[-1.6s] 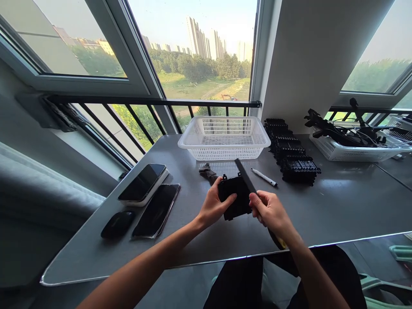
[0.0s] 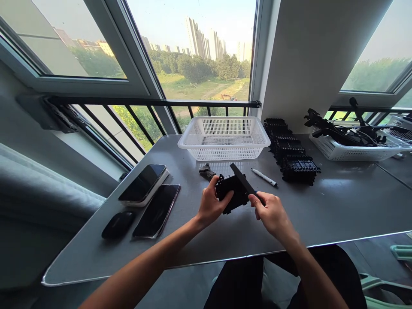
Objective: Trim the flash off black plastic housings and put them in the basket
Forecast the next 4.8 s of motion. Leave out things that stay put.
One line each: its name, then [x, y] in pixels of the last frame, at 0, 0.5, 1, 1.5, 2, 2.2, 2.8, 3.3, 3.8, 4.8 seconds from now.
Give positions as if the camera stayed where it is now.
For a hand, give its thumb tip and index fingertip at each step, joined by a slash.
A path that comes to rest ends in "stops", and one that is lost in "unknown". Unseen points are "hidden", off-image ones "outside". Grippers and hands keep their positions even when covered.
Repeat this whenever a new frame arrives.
black plastic housing: [232, 192] [231, 190] [237, 204] [242, 187] [241, 186] [239, 183] [240, 181] [236, 180] [236, 181] [235, 185]
flat file with yellow and black handle: [259, 199] [261, 197] [262, 200] [269, 197] [267, 193] [276, 186] [264, 201] [264, 200] [263, 200] [278, 195]
left hand: [235, 193]/[225, 187] [234, 190]/[224, 185] [237, 198]/[227, 198] [228, 185]/[228, 190] [234, 187]/[233, 182] [234, 188]/[229, 182] [232, 193]/[226, 186] [232, 186]/[222, 185] [230, 185]/[225, 181] [229, 185]/[226, 179]
right hand: [249, 196]/[252, 212] [253, 194]/[255, 208] [250, 194]/[246, 193] [255, 188]/[261, 189] [253, 187]/[259, 192] [269, 179]/[268, 190] [254, 196]/[264, 211] [253, 195]/[262, 210] [252, 194]/[262, 210] [267, 190]/[283, 204]

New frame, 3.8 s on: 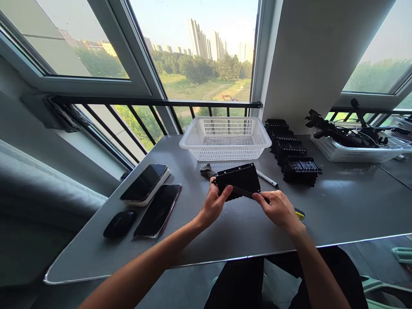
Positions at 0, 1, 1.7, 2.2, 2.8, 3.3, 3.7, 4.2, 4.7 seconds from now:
black plastic housing: [238, 181] [236, 185] [237, 185] [236, 184] [244, 188] [245, 181] [233, 193] [233, 197] [232, 197]
flat file with yellow and black handle: [265, 200] [279, 196] [282, 197] [287, 196] [274, 193] [263, 203] [265, 206] [272, 198] [272, 207]
left hand: [231, 185]/[226, 181] [230, 185]/[227, 179] [230, 184]/[226, 180] [231, 184]/[226, 180] [236, 194]/[228, 191] [246, 210]/[249, 203] [243, 202]/[224, 177] [232, 196]/[220, 189] [229, 195]/[218, 189]
right hand: [253, 195]/[263, 211] [268, 191]/[284, 205] [271, 192]/[281, 206] [274, 192]/[288, 206] [258, 188]/[263, 191] [250, 196]/[242, 189] [249, 207]/[243, 195] [262, 192]/[267, 208] [257, 202]/[268, 218]

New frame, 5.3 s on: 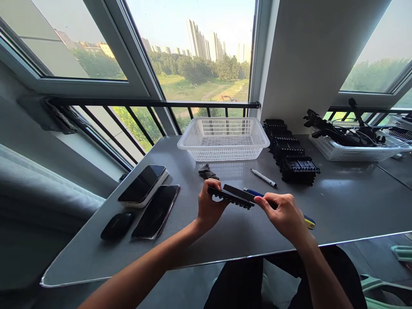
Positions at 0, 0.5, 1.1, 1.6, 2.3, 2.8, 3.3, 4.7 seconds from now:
black plastic housing: [230, 198] [229, 197] [229, 194] [226, 193] [245, 188] [237, 190] [237, 195] [237, 196]
flat file with yellow and black handle: [268, 203] [264, 204] [269, 203] [272, 202] [275, 193] [280, 191] [274, 204] [273, 203]
left hand: [227, 196]/[217, 190] [227, 197]/[218, 190] [228, 196]/[217, 188] [227, 194]/[215, 188] [241, 205]/[230, 172] [232, 193]/[226, 182] [235, 196]/[231, 192] [233, 197]/[230, 193]
right hand: [255, 199]/[264, 213] [254, 200]/[260, 213] [256, 199]/[264, 214] [259, 198]/[265, 212] [258, 190]/[263, 177] [272, 183]/[270, 191] [259, 198]/[275, 210] [261, 199]/[276, 211]

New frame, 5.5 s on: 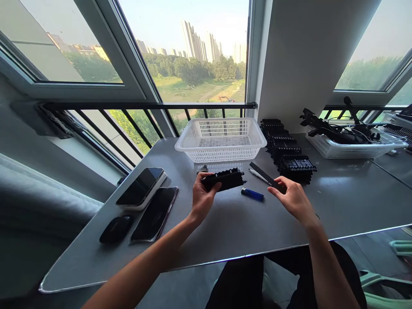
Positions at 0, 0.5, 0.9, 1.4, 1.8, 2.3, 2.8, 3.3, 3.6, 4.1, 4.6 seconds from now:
black plastic housing: [223, 180] [221, 180] [224, 183] [233, 193] [235, 197] [231, 183] [231, 184] [197, 166] [182, 165] [186, 165] [229, 184]
flat file with yellow and black handle: [282, 189] [271, 193] [272, 193] [272, 194] [274, 198] stops
small grey cloth: [203, 170] [203, 170] [203, 170] [203, 170] [203, 170] [203, 170] [203, 170] [199, 176] [198, 178] [223, 175] [251, 182]
left hand: [221, 183]/[213, 177] [216, 185]/[210, 179] [218, 188]/[213, 184] [227, 192]/[221, 191] [229, 192]/[222, 191] [215, 177]/[233, 179] [218, 178]/[234, 181] [177, 166]/[197, 157] [165, 166]/[179, 156] [170, 166]/[182, 156] [219, 175]/[233, 180]
right hand: [269, 188]/[273, 187] [262, 191]/[261, 187] [261, 189]/[258, 188] [259, 188]/[256, 184] [248, 192]/[243, 185] [241, 187]/[246, 179] [240, 188]/[240, 180] [218, 168]/[216, 170] [199, 180]/[197, 175] [232, 176]/[228, 167] [246, 184]/[245, 173]

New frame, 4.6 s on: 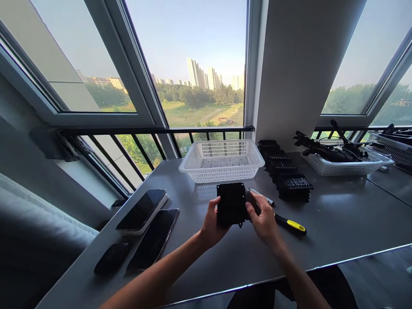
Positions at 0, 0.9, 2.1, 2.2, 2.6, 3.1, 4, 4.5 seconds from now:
black plastic housing: [231, 204] [232, 216] [226, 209] [229, 212] [223, 208] [228, 211] [225, 208] [238, 219]
small grey cloth: [252, 202] [252, 198] [251, 207] [255, 195] [242, 216] [243, 200] [243, 223] [248, 203]
left hand: [221, 195]/[235, 200] [216, 204]/[241, 206] [212, 200]/[233, 202] [215, 201]/[237, 204] [211, 199]/[231, 200] [214, 199]/[234, 200] [211, 197]/[232, 199] [227, 207]/[245, 208]
right hand: [247, 203]/[246, 192] [252, 206]/[250, 192] [254, 219]/[244, 209] [256, 211]/[249, 196] [247, 227]/[235, 219] [247, 218]/[239, 198] [250, 225]/[236, 223] [251, 214]/[244, 201]

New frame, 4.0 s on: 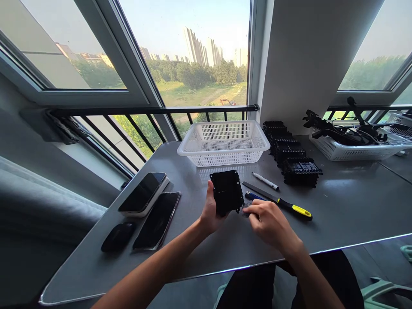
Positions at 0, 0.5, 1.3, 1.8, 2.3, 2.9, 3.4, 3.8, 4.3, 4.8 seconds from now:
black plastic housing: [227, 192] [240, 204] [236, 201] [227, 193] [236, 199] [235, 201] [236, 203] [231, 196] [230, 194] [239, 209]
small grey cloth: [247, 210] [253, 189] [247, 195] [238, 202] [249, 186] [240, 195] [242, 193] [233, 204] [238, 218] [243, 189]
left hand: [212, 181]/[234, 183] [229, 192]/[248, 193] [225, 188]/[247, 192] [214, 182]/[236, 186] [222, 186]/[244, 190] [221, 188]/[244, 193] [222, 189]/[246, 193] [217, 184]/[241, 188] [215, 183]/[239, 189] [231, 194]/[252, 198]
right hand: [253, 210]/[239, 208] [254, 199]/[247, 186] [247, 207]/[239, 207] [241, 215]/[233, 215] [252, 198]/[245, 189] [246, 212]/[231, 200] [245, 211]/[234, 194] [240, 220]/[227, 204] [244, 219]/[232, 221] [250, 205]/[236, 190]

